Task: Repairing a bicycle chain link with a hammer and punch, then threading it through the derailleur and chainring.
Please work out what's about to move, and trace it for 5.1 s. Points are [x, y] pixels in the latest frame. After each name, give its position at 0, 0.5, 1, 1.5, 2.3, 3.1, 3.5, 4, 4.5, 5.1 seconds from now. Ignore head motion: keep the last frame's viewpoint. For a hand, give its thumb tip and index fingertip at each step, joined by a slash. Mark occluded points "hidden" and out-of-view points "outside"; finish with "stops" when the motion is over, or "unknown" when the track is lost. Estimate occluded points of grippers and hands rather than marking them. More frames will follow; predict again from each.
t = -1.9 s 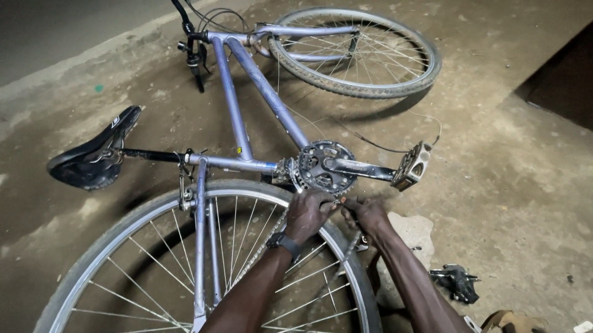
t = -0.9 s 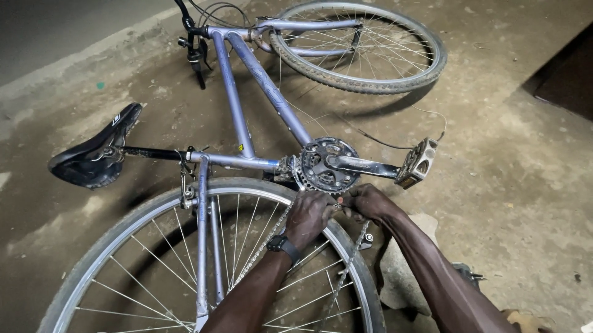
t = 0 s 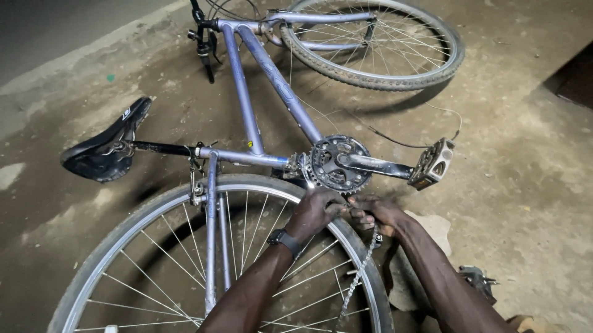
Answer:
silver bicycle chain: [372, 245] [360, 243] [358, 263] [365, 268] [352, 263] [370, 280] [365, 265] [363, 255] [360, 252] [372, 257]
black rear derailleur: [477, 282] [477, 282] [477, 282] [483, 290] [453, 184] [385, 188] [385, 188] [385, 188] [385, 188] hidden
right hand: [351, 201]/[348, 202] [349, 201]/[345, 200] [410, 239]/[411, 236] [490, 298]/[489, 275] [444, 186]/[460, 190] [347, 213]/[345, 212] [354, 212]/[353, 209] [358, 201]/[358, 208] [353, 201]/[352, 203] [351, 204]/[350, 213]

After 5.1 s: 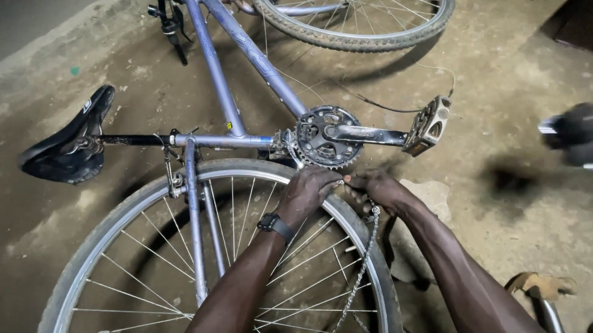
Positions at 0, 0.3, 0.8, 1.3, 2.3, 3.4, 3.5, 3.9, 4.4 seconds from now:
silver bicycle chain: [373, 233] [376, 233] [374, 235] [365, 237] [368, 238] [371, 241] [371, 241] [355, 249] [347, 254]
left hand: [333, 184]/[337, 181] [332, 185]/[337, 182] [329, 186]/[336, 185] [325, 189]/[332, 188] [331, 186]/[335, 184] [329, 186]/[335, 165] [329, 185]/[336, 165] [318, 188]/[319, 171] [318, 189]/[319, 185]
right hand: [347, 180]/[348, 189] [347, 180]/[348, 187] [344, 180]/[347, 191] [345, 182]/[342, 191] [348, 182]/[347, 193] [346, 176]/[344, 186] [340, 183]/[339, 190] [340, 192]/[337, 195] [340, 204]/[339, 207]

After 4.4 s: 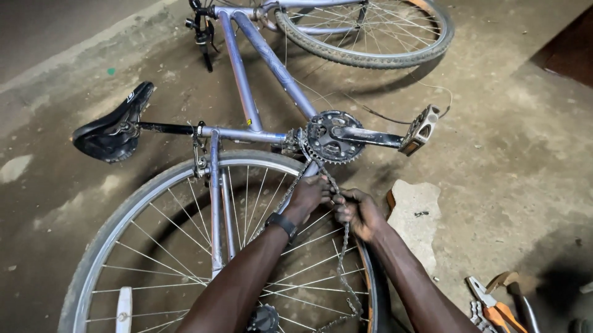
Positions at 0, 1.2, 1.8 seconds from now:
left hand: [324, 178]/[325, 177] [341, 177]/[342, 189] [343, 184]/[341, 188]
right hand: [343, 189]/[342, 191] [358, 197]/[359, 195] [426, 204]/[449, 195]

